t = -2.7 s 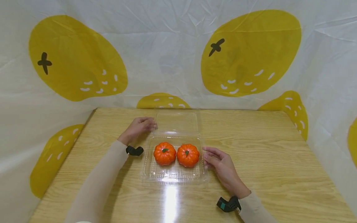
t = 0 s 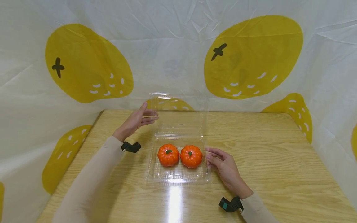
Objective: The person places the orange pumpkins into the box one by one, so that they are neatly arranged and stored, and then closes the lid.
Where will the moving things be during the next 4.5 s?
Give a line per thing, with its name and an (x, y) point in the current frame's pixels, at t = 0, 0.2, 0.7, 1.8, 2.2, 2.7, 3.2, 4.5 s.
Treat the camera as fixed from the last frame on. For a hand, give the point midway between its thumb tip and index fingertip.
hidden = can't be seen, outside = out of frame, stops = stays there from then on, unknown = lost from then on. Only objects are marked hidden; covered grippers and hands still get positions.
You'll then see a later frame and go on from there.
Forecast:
clear plastic clamshell box: (178, 139) (179, 140) (179, 142) (180, 147) (180, 151) (179, 154) stops
left hand: (155, 107) (155, 106) (154, 107) (156, 116) (156, 122) (159, 127) (161, 134) (161, 149)

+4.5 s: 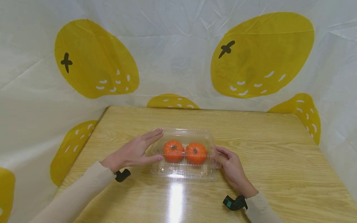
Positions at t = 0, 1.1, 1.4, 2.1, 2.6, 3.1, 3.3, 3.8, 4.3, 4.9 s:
clear plastic clamshell box: (184, 154) (183, 154) (183, 155) (183, 152) (181, 149) (181, 147) (181, 147) (182, 146) (183, 145) (185, 144)
left hand: (166, 146) (166, 152) (166, 153) (167, 152) (165, 149) (156, 138) (153, 140) (155, 152) (159, 165) (161, 163)
right hand: (216, 152) (216, 151) (217, 150) (220, 164) (212, 172) (211, 168) (212, 167) stops

